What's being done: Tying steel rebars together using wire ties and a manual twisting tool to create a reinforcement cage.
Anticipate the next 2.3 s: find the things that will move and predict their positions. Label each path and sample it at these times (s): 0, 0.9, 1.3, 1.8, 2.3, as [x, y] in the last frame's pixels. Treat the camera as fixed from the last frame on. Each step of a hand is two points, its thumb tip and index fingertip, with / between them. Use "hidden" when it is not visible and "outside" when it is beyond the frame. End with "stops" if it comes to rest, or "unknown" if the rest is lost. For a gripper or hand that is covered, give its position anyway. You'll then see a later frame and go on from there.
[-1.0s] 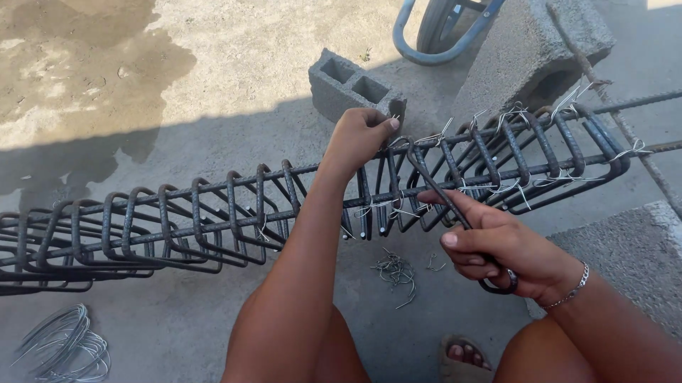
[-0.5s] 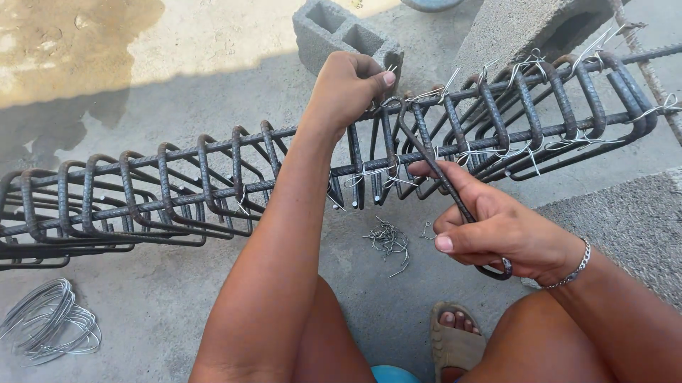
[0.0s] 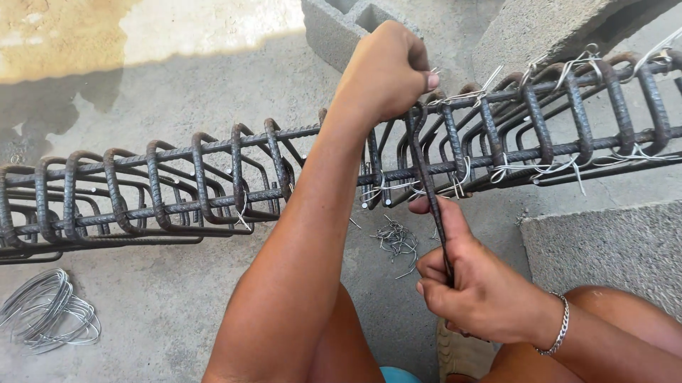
steel hook twisting tool: [436, 213] [431, 228] [465, 220] [478, 200] [407, 302]
short silver wire tie: [432, 83] [449, 112] [414, 107] hidden hidden
left hand: [432, 81]/[423, 77] [457, 90]/[445, 94] [366, 112]/[367, 91] [295, 139]/[300, 123] [225, 184]/[236, 159]
right hand: [425, 290]/[408, 207] [409, 280]/[399, 210] [445, 247]/[413, 205] [457, 227]/[442, 187] [443, 316]/[431, 306]

